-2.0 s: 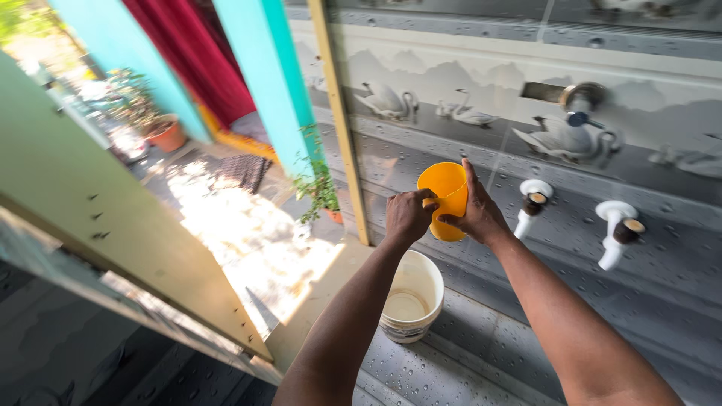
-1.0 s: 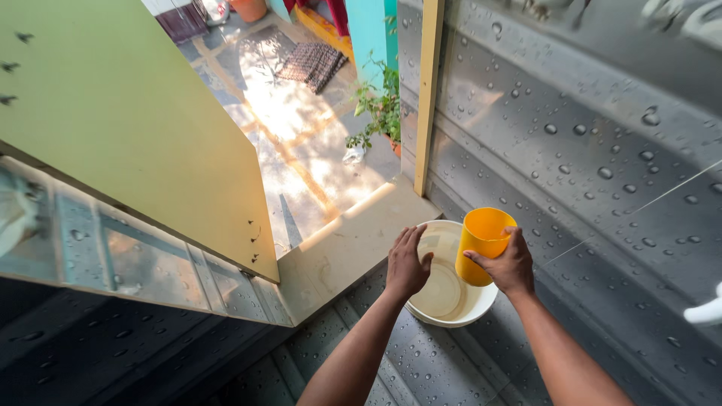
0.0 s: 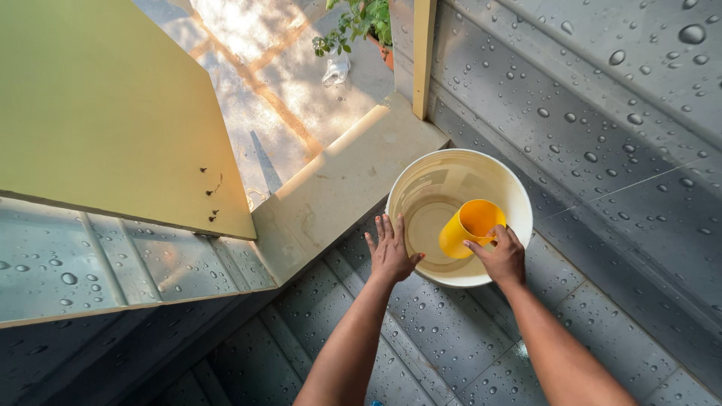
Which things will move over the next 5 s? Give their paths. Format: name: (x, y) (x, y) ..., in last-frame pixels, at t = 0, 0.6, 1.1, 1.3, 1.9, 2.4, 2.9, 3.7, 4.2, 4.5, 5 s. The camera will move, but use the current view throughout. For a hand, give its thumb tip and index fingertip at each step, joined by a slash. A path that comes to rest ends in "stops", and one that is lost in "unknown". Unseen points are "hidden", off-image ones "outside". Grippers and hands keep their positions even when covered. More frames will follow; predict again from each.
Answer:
yellow-orange plastic mug: (472, 229) (555, 214) outside outside outside outside outside outside outside outside outside
left hand: (422, 257)/(397, 215) (543, 252)/(532, 228) (714, 296)/(711, 263) outside outside outside outside outside outside outside outside
right hand: (466, 243)/(490, 236) (591, 246)/(585, 177) outside outside outside outside outside outside outside outside outside

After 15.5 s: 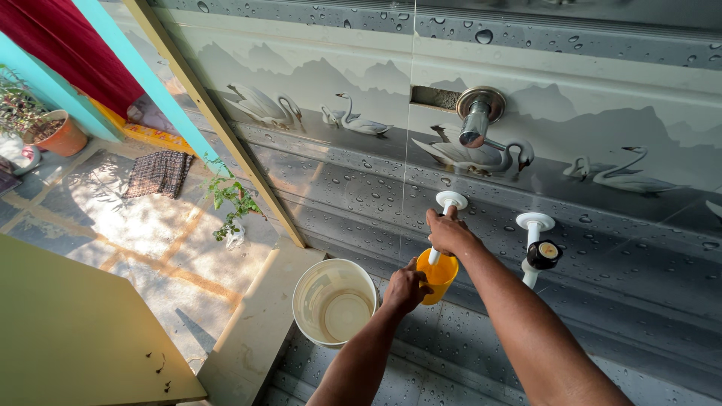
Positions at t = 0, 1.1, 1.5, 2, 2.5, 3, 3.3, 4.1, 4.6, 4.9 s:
right hand: (432, 239)/(433, 222) (443, 238)/(429, 215) (442, 239)/(428, 216) (441, 238)/(429, 215) (440, 237)/(428, 213) (442, 238)/(430, 215) (442, 238)/(430, 215) (441, 237)/(430, 215) (430, 233)/(443, 209) (426, 217)/(445, 229)

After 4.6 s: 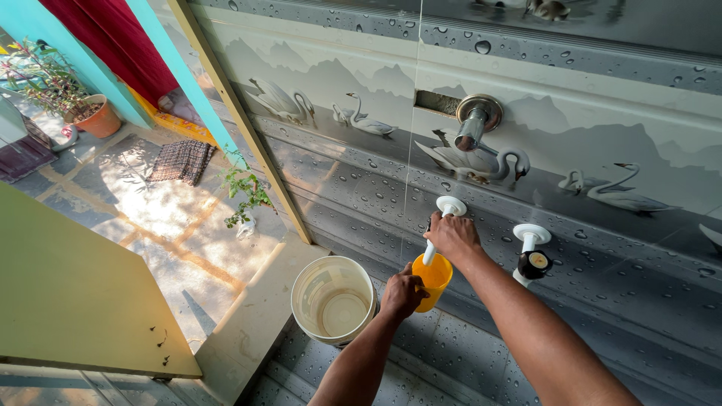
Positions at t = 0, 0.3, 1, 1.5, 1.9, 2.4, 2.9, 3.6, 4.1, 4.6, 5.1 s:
yellow-orange plastic mug: (430, 282) (427, 284) (426, 281) (417, 282) (413, 285) (368, 282) (236, 272) outside hidden hidden hidden
left hand: (426, 295)/(423, 284) (422, 295)/(419, 288) (422, 295)/(418, 285) (414, 294)/(410, 286) (411, 296)/(406, 288) (367, 289)/(364, 284) (239, 278)/(229, 274) outside unknown
right hand: (426, 235)/(440, 213) (423, 219)/(441, 233) (433, 239)/(436, 222) (427, 211)/(451, 229) (427, 242)/(440, 226) (436, 242)/(440, 208) (269, 284)/(257, 223) outside unknown

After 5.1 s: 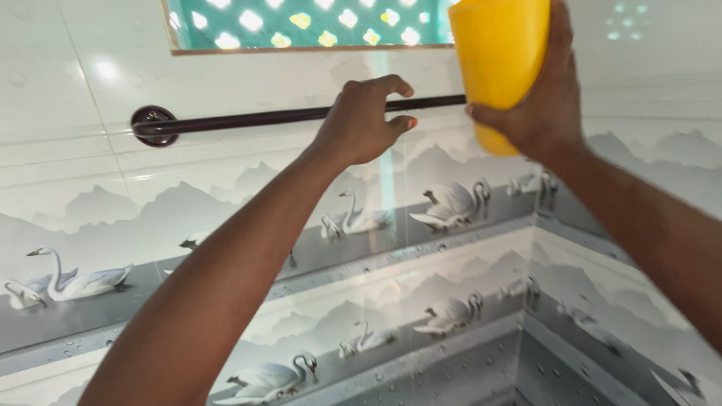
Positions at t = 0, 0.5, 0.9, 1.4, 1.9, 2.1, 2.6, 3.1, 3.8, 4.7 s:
yellow-orange plastic mug: (502, 68) outside outside outside outside outside outside outside outside outside
left hand: (410, 126)/(402, 98) (352, 66)/(342, 39) (344, 35)/(324, 46) (338, 34)/(308, 40) (323, 40)/(307, 36) (315, 42)/(303, 44) (407, 38)/(382, 29) (457, 47)/(427, 46) (413, 48)/(380, 47) (317, 43)/(290, 41)
right hand: (471, 112)/(555, 9) (450, 29)/outside (406, 28)/outside (349, 32)/outside (330, 26)/outside (342, 31)/outside (401, 43)/outside (461, 24)/outside (430, 34)/outside (295, 8)/outside

